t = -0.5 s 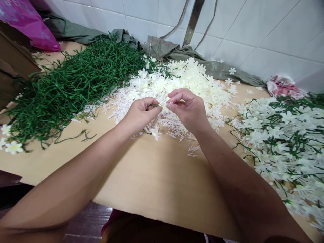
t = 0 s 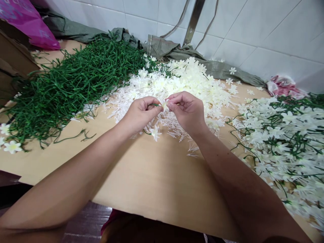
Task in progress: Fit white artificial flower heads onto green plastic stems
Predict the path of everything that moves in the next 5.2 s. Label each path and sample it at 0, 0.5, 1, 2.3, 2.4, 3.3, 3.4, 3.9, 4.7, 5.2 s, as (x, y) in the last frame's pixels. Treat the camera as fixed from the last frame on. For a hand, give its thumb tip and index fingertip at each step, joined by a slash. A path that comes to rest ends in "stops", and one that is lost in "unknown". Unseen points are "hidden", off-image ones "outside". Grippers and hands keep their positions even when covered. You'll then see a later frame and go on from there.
green stem with white flower: (149, 130) (149, 131) (153, 128) (151, 132) (151, 132) (155, 133) (156, 131) (153, 130) (154, 134) (239, 97)
white flower head: (166, 105) (163, 107) (163, 107) (164, 109) (163, 109) (162, 114) (165, 107) (164, 106) (164, 110) (265, 95)
left hand: (163, 109)/(161, 110) (164, 109)/(161, 110) (160, 106)/(157, 114) (163, 107)/(153, 117) (165, 106)/(153, 116) (164, 112)/(160, 122) (165, 109)/(159, 118) (163, 107)/(155, 116) (168, 115)/(157, 122) (166, 104)/(166, 110)
right hand: (167, 105)/(170, 106) (160, 110)/(167, 109) (164, 108)/(169, 105) (161, 112)/(166, 111) (159, 112)/(165, 112) (158, 114)/(165, 114) (162, 111)/(168, 110) (157, 114)/(164, 106) (160, 118)/(167, 117) (254, 96)/(262, 99)

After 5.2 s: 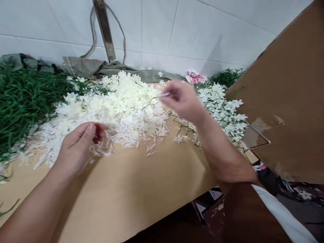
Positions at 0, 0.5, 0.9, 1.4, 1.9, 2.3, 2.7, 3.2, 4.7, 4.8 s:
left hand: (102, 125)/(107, 130) (108, 133)/(113, 134) (98, 131)/(106, 129) (112, 132)/(114, 128) (112, 133)/(105, 139) (95, 127)/(91, 133) (98, 127)/(91, 130) (103, 130)/(97, 134) (114, 134)/(112, 130) (114, 134)/(111, 130)
right hand: (158, 99)/(164, 98) (220, 83)/(216, 80) (140, 124)/(138, 118) (130, 123)/(135, 125) (111, 140)/(119, 132) (120, 134)/(125, 132) (129, 142)/(129, 145) (125, 125)/(126, 126) (120, 125)/(120, 126) (120, 131)/(115, 134)

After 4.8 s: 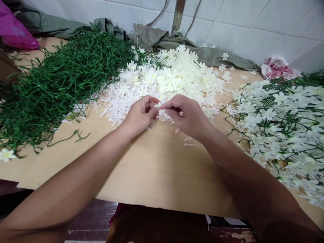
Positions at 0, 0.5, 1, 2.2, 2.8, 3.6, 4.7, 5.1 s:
white flower head: (158, 106) (161, 109) (162, 109) (162, 109) (162, 110) (162, 110) (159, 115) (159, 115)
left hand: (160, 109)/(159, 104) (161, 112)/(163, 107) (162, 112)/(164, 106) (162, 111)/(161, 104) (164, 113)/(163, 107) (163, 113)/(160, 112) (148, 105)/(148, 110) (91, 65)/(98, 71)
right hand: (169, 108)/(163, 110) (169, 112)/(167, 113) (170, 112)/(168, 114) (172, 108)/(172, 111) (168, 112)/(167, 116) (164, 112)/(167, 108) (159, 114)/(170, 121) (157, 116)/(169, 121)

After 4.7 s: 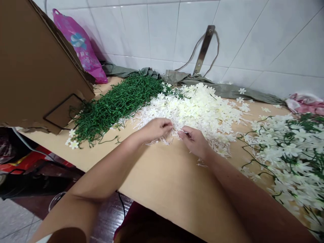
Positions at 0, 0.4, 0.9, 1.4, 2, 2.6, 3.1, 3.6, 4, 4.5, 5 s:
white flower head: (178, 133) (178, 133) (186, 127) (186, 126) (187, 126) (184, 128) stops
green plastic stem: hidden hidden (154, 68) (175, 139) (177, 135) (176, 136) (175, 137) (176, 139) (176, 138) (178, 136) (176, 139)
left hand: (170, 124)/(170, 128) (137, 95)/(139, 98) (153, 69)/(156, 66) (190, 127)/(182, 132) (186, 126)/(178, 134) (185, 126)/(177, 134) (183, 127)/(178, 134) (182, 128)/(180, 135) (182, 129)/(180, 135) (187, 129)/(181, 137) (188, 133)/(178, 139)
right hand: (178, 132)/(186, 139) (176, 133)/(186, 139) (185, 125)/(187, 133) (189, 124)/(189, 134) (186, 123)/(189, 134) (186, 126)/(193, 134) (184, 128)/(192, 136) (182, 129)/(182, 137) (180, 131)/(184, 139) (185, 126)/(185, 136) (179, 131)/(184, 139)

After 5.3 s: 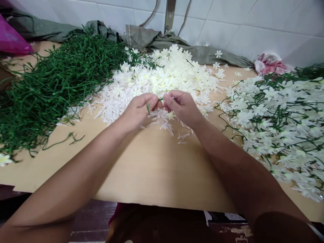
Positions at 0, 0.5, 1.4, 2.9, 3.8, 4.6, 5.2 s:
white flower head: (164, 100) (147, 96) (119, 127) (130, 134) (125, 134) (127, 135) (129, 131)
green plastic stem: (153, 103) (133, 90) (127, 103) (142, 106) stops
left hand: (161, 96)/(158, 108) (133, 80)/(137, 84) (142, 90)/(140, 96) (151, 102)/(146, 107) (148, 102)/(147, 102) (145, 107)/(145, 105) (149, 105)/(145, 107)
right hand: (162, 95)/(167, 109) (159, 115)/(165, 114) (156, 100)/(158, 98) (151, 95)/(155, 95) (150, 97)/(156, 98) (139, 110)/(147, 100) (144, 99)/(153, 101)

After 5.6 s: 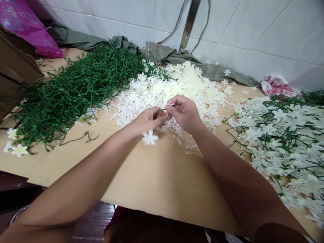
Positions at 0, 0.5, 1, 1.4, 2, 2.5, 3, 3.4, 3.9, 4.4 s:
white flower head: (150, 138) (147, 116) (144, 118) (147, 121) (148, 121) (149, 124) (154, 123) (160, 129) (153, 127) (159, 122)
green plastic stem: (159, 113) (159, 108) (159, 109) (160, 111) (159, 114) (162, 117) (163, 118) (162, 123) (161, 114) (162, 112)
white flower head: (167, 108) (167, 105) (167, 106) (165, 109) (167, 110) (168, 114) (169, 115) (167, 119) (168, 109) (168, 108)
left hand: (174, 117)/(166, 118) (168, 104)/(158, 117) (168, 107)/(157, 119) (168, 109)/(156, 120) (169, 118)/(155, 122) (172, 118)/(159, 127) (173, 121)/(159, 124) (171, 127)/(161, 126) (169, 111)/(162, 119) (166, 110)/(160, 118)
right hand: (164, 107)/(169, 108) (167, 102)/(172, 106) (163, 105)/(173, 111) (164, 109)/(171, 114) (163, 116)/(171, 115) (166, 120)/(169, 117) (165, 121)/(169, 119) (163, 125)/(169, 119) (164, 116)/(169, 112) (162, 110)/(167, 112)

